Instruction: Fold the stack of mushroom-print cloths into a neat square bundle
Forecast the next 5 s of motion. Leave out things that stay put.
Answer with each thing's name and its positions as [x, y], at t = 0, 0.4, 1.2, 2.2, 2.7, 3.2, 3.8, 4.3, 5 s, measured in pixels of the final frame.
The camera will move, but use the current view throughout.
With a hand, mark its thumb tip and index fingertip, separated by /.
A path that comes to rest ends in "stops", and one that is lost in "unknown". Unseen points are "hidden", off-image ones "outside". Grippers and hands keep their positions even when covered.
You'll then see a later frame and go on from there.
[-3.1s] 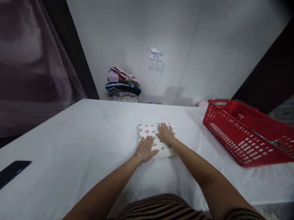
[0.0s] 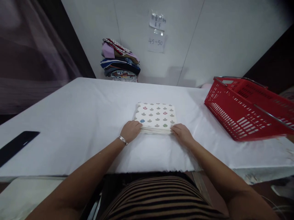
left hand: [140, 128]/[142, 128] [140, 129]/[141, 128] [139, 126]/[141, 127] [138, 128]/[140, 127] [137, 131]/[140, 129] [152, 125]/[151, 120] [151, 124]/[146, 116] [153, 114]/[148, 108] [149, 112]/[145, 106]
right hand: [172, 131]/[170, 130] [173, 131]/[170, 130] [173, 132]/[169, 130] [177, 132]/[170, 129] [175, 134]/[170, 131] [175, 134]/[169, 132] [163, 121]/[163, 114] [161, 119]/[164, 113] [161, 111]/[165, 105]

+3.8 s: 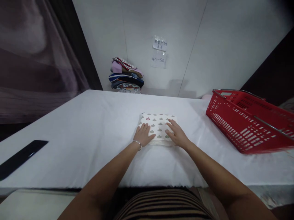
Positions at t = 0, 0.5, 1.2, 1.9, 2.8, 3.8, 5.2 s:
folded white mushroom-print cloth stack: [158, 128] [159, 129] [158, 128] [158, 128] [167, 130] stops
left hand: [155, 135]/[150, 126] [157, 125]/[152, 119] [153, 122]/[149, 117] [144, 122]/[139, 120] [151, 129]/[149, 130] [143, 122]/[146, 120] [158, 130]/[158, 124]
right hand: [167, 132]/[167, 124] [165, 129]/[168, 123] [164, 122]/[168, 116] [175, 130]/[179, 125] [184, 126]/[185, 122] [158, 137]/[158, 129] [157, 137]/[157, 128]

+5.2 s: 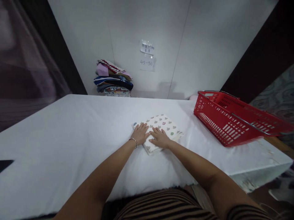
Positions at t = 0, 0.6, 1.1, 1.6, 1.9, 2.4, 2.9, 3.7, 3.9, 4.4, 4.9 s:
folded white mushroom-print cloth stack: [158, 131] [155, 132] [156, 133] [150, 135] [149, 139] [147, 139] [144, 138] [148, 138] stops
left hand: [149, 134]/[150, 128] [150, 133]/[149, 126] [145, 130]/[135, 128] [139, 126]/[129, 120] [135, 128]/[128, 125] [129, 129]/[124, 122] [120, 129]/[112, 131] [127, 141]/[126, 141] [127, 141]/[128, 142] [128, 137]/[130, 139] [128, 135]/[130, 139]
right hand: [149, 140]/[149, 131] [169, 128]/[170, 123] [170, 127]/[173, 125] [167, 139]/[168, 133] [170, 133]/[171, 127] [156, 131]/[157, 127] [154, 130]/[155, 131] [161, 129]/[160, 128] [145, 136]/[142, 138] [131, 143]/[133, 144] [134, 142]/[134, 143]

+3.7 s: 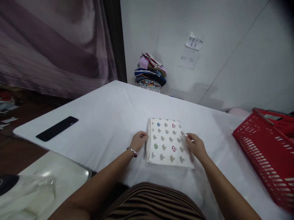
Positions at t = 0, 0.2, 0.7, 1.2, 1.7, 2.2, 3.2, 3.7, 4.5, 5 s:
left hand: [148, 136]/[147, 135] [148, 136]/[148, 137] [149, 132]/[150, 134] [150, 130]/[150, 134] [152, 128]/[153, 130] [150, 126]/[152, 128] [150, 121]/[151, 125] unknown
right hand: [184, 138]/[184, 135] [166, 139]/[163, 139] [151, 139]/[153, 140] [154, 139]/[154, 140] [153, 139]/[153, 140] [154, 140]/[152, 141] [152, 142]/[150, 142] [151, 148]/[149, 146] [154, 148]/[152, 148] [165, 143]/[163, 143]

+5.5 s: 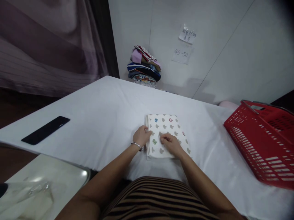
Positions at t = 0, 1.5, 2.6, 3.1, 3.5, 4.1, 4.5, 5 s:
right hand: [163, 139]/[161, 140] [163, 139]/[161, 140] [163, 140]/[160, 140] [163, 141]/[160, 140] [163, 140]/[160, 140] [164, 141]/[162, 141] [173, 136]/[171, 130] [149, 125]/[149, 116]

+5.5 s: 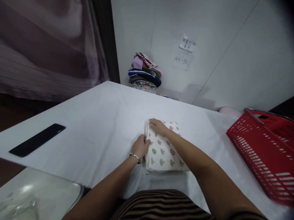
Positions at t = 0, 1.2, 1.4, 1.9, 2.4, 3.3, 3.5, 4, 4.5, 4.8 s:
folded white mushroom-print cloth stack: [165, 146] [164, 146] [164, 146] [167, 146] [166, 135] [169, 133] stops
left hand: [148, 140]/[147, 140] [150, 142]/[147, 140] [150, 142]/[147, 140] [150, 140]/[147, 138] [152, 126]/[150, 123] [152, 137]/[148, 131] [151, 136]/[147, 131] [152, 137]/[148, 133] [154, 135]/[153, 130] [164, 138]/[162, 130]

